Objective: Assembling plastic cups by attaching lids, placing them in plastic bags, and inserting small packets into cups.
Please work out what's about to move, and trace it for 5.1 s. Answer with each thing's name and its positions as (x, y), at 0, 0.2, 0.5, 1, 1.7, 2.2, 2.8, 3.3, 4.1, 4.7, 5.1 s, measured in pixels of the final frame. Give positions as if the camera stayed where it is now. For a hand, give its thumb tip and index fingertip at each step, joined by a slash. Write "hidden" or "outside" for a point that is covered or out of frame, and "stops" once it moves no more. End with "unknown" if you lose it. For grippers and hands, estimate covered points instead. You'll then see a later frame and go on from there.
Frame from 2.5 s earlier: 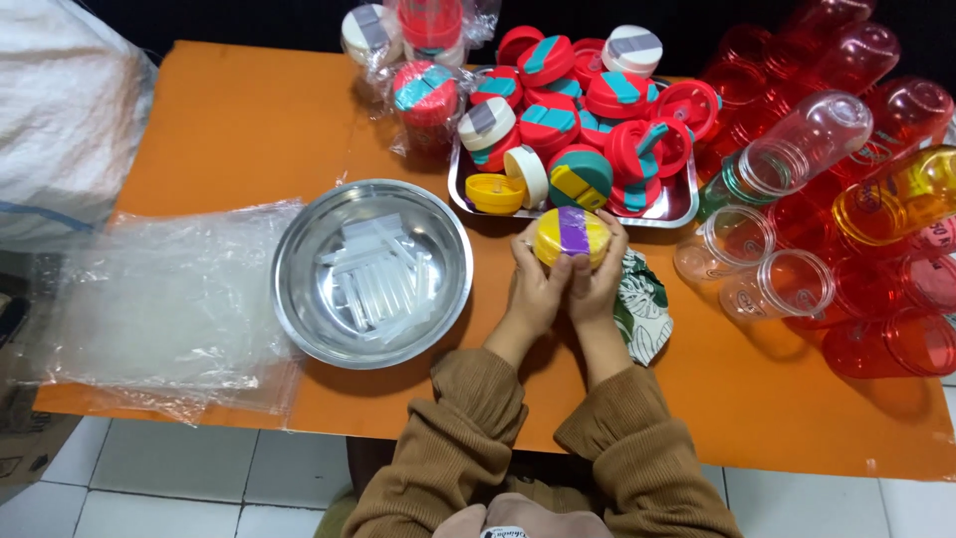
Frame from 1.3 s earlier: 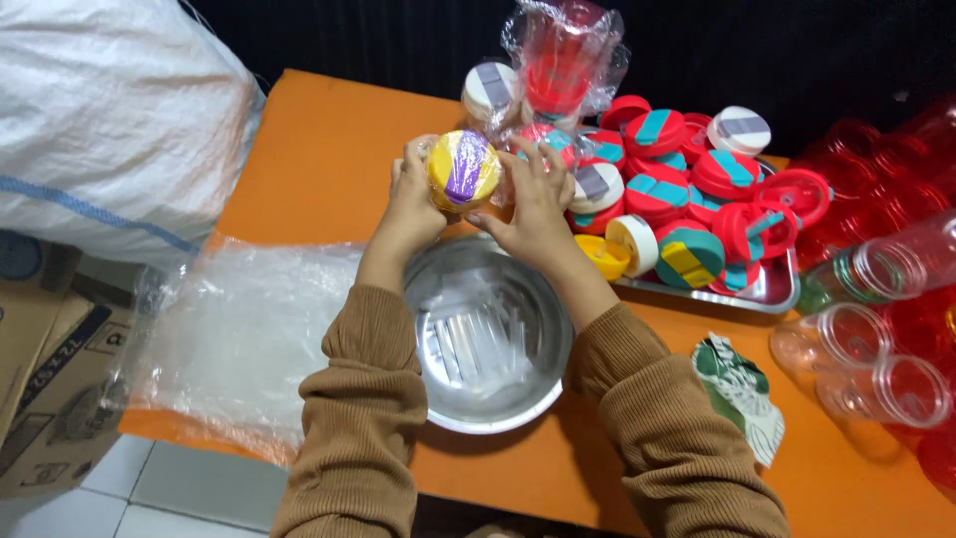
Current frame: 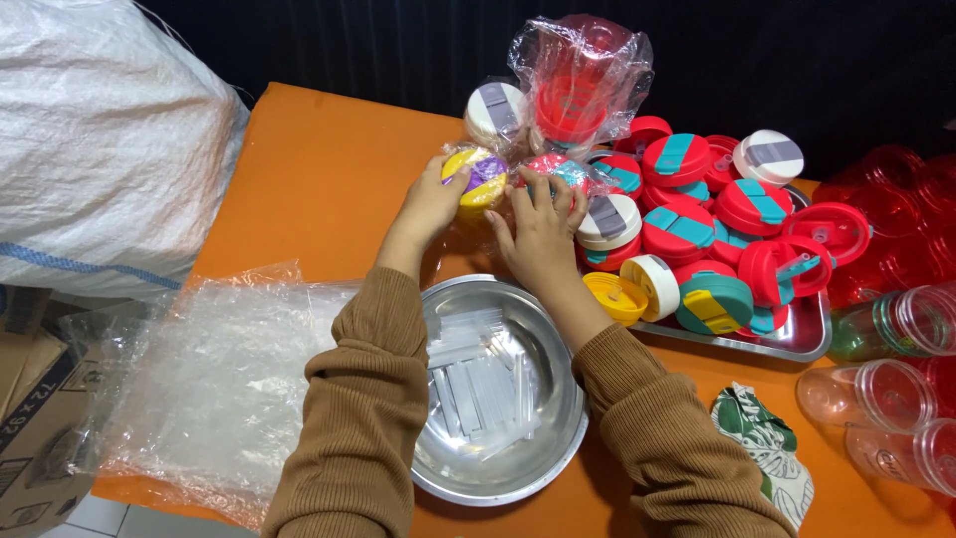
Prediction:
green and white leaf-patterned cloth: (762, 448) (762, 448) (762, 448) (762, 448) (762, 448) (762, 448) (762, 448) (762, 448) (729, 452) (742, 451) (742, 451)
left hand: (471, 168)/(458, 161) (468, 166)/(457, 155) (469, 154)/(468, 144) (464, 161)/(458, 118) (465, 147)/(466, 156) (463, 141)/(468, 145) (432, 126)/(449, 139) (431, 172)/(402, 179) (749, 464)/(759, 449) (875, 480)/(869, 446) (906, 486)/(870, 433)
right hand: (489, 212)/(509, 197) (487, 215)/(507, 199) (486, 225)/(506, 209) (483, 221)/(503, 203) (484, 211)/(505, 207) (484, 213)/(505, 207) (490, 218)/(508, 212) (561, 274)/(570, 269) (785, 461)/(776, 456) (899, 500)/(947, 497) (882, 483)/(945, 483)

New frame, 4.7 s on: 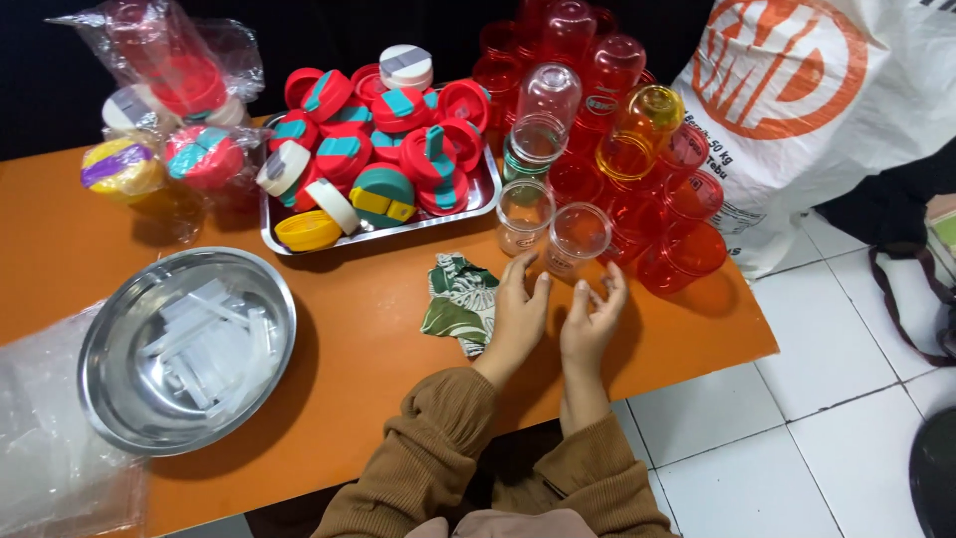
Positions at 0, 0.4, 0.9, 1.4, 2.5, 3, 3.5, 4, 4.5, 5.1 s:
green and white leaf-patterned cloth: (460, 303) (460, 303) (460, 303) (446, 297) (350, 304) (362, 287) (358, 276) (368, 265) (373, 274) (394, 254)
clear plastic cup: (575, 241) (575, 242) (548, 279) (390, 245) (375, 263) (377, 256) (378, 261) (365, 260) (381, 264) (383, 267)
left hand: (543, 275)/(538, 253) (553, 267)/(537, 244) (587, 303)/(525, 237) (368, 249)/(358, 213) (327, 256)/(372, 227) (328, 261)/(369, 228) (335, 253)/(375, 228) (322, 258)/(358, 229) (345, 255)/(374, 235) (343, 255)/(374, 231)
right hand: (583, 284)/(612, 266) (566, 277)/(611, 257) (584, 312)/(597, 285) (437, 337)/(440, 282) (349, 329)/(341, 319) (370, 304)/(351, 281) (371, 292)/(354, 257) (376, 284)/(355, 253) (382, 279)/(362, 254) (397, 276)/(377, 248)

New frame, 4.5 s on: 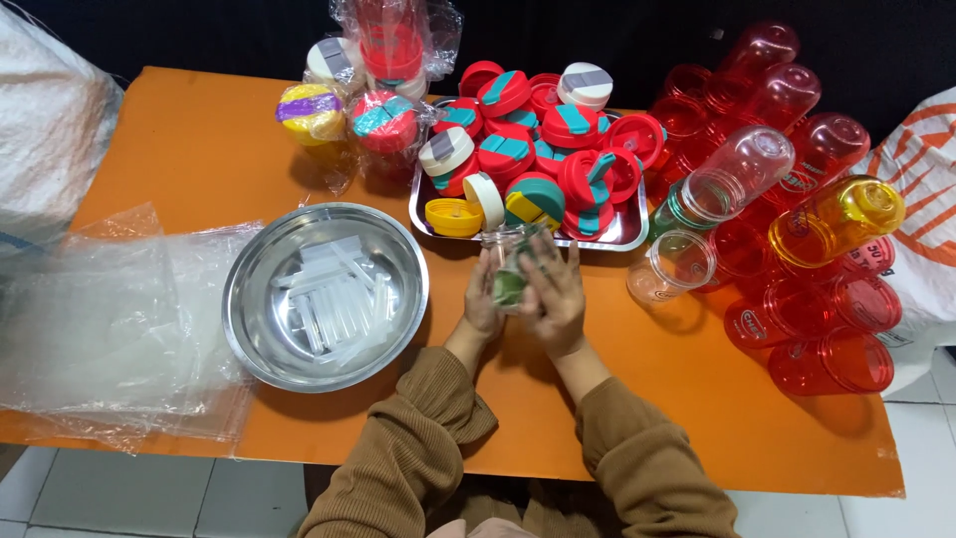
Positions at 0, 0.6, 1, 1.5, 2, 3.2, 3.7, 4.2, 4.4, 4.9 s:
green and white leaf-patterned cloth: (515, 276) (539, 263) (498, 283) (495, 287) (494, 289) (498, 280) (518, 276) (533, 271) (528, 276) (535, 272)
right hand: (528, 285)/(519, 256) (544, 287)/(532, 254) (497, 304)/(486, 294) (495, 308)/(482, 294) (499, 305)/(487, 292) (507, 294)/(497, 276) (529, 289)/(526, 257) (535, 289)/(537, 257) (534, 297)/(532, 264) (537, 297)/(538, 257)

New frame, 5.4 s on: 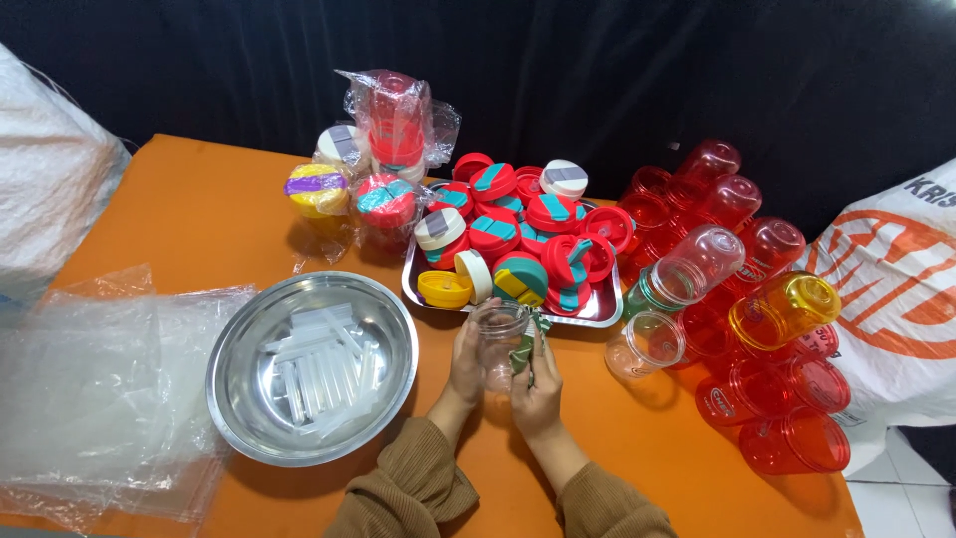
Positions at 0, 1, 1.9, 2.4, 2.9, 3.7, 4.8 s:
green and white leaf-patterned cloth: (526, 341) (530, 335) (523, 356) (518, 342) (482, 361) (510, 351) (517, 349)
clear plastic cup: (502, 345) (502, 346) (487, 347) (486, 322) (488, 322) (492, 317) (494, 317)
left hand: (475, 323)/(499, 302) (473, 321)/(496, 302) (445, 309)/(504, 300) (439, 311)/(510, 304) (455, 304)/(517, 302) stops
right hand: (522, 368)/(534, 327) (526, 362)/(527, 325) (536, 369)/(513, 336) (507, 367)/(509, 342) (495, 384)/(468, 368) (507, 364)/(504, 348) (510, 368)/(508, 347)

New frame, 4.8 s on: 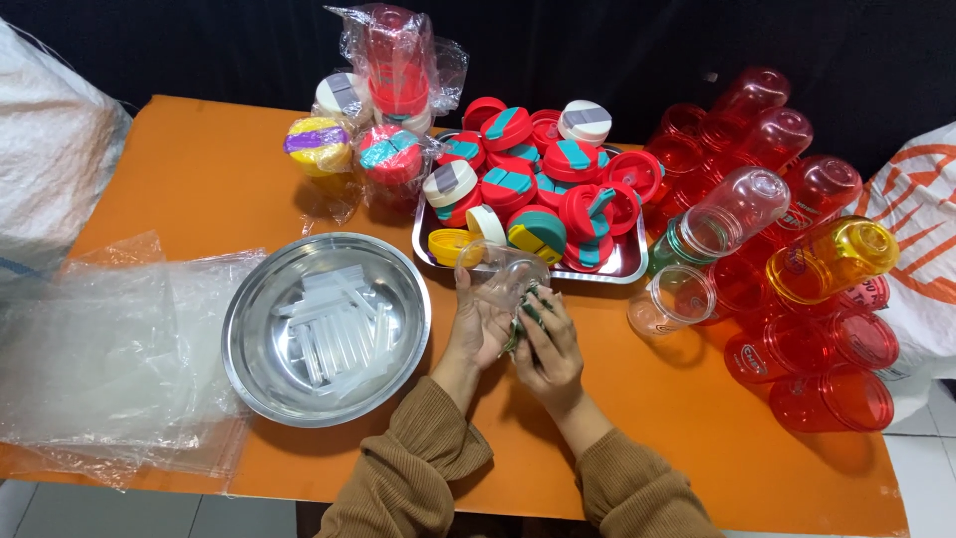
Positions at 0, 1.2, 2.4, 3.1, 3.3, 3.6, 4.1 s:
green and white leaf-patterned cloth: (526, 314) (522, 316) (546, 309) (523, 300) (510, 298) (522, 304) (548, 307)
clear plastic cup: (503, 279) (522, 285) (498, 284) (510, 306) (514, 307) (518, 312) (516, 317)
left hand: (457, 262)/(518, 263) (490, 268)/(517, 263) (449, 280)/(497, 254) (483, 270)/(516, 263) (490, 275)/(516, 267) (493, 277)/(525, 269) (488, 277)/(534, 274)
right hand: (519, 334)/(517, 312) (521, 340)/(520, 323) (549, 330)/(538, 310) (534, 294)/(532, 280) (521, 300)/(519, 288) (536, 304)/(532, 294) (558, 300)/(548, 292)

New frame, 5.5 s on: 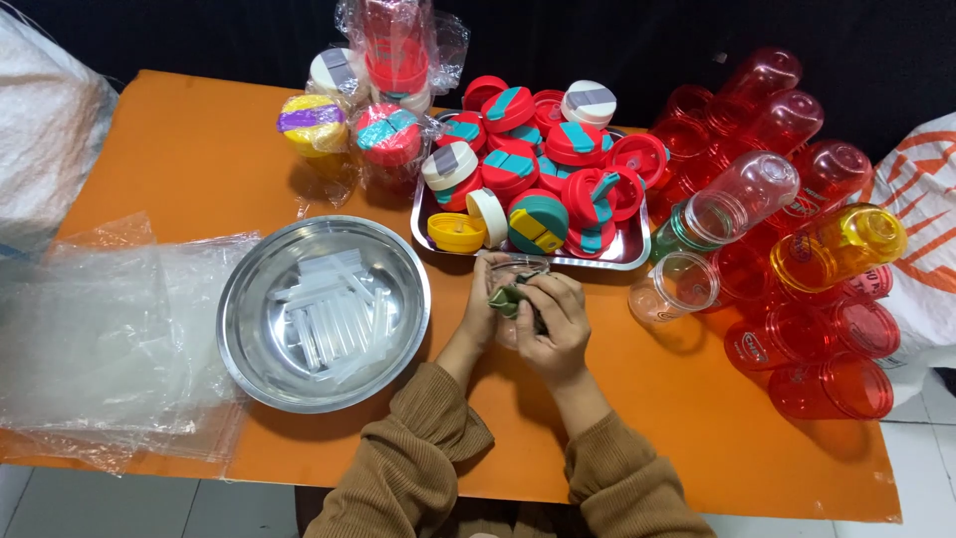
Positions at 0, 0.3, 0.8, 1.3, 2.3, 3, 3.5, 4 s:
green and white leaf-patterned cloth: (511, 296) (542, 293) (513, 294) (518, 292) (535, 292) (521, 296) (536, 293) (542, 284)
left hand: (508, 272)/(503, 256) (498, 274)/(514, 258) (511, 268)/(508, 248) (504, 270)/(499, 250) (496, 266)/(518, 245) (519, 274)/(522, 252) stops
right hand: (524, 299)/(520, 287) (556, 291)/(548, 279) (526, 296)/(524, 287) (519, 296)/(521, 287) (546, 288)/(542, 280) (525, 293)/(523, 289) (543, 287)/(539, 286) (552, 278)/(554, 274)

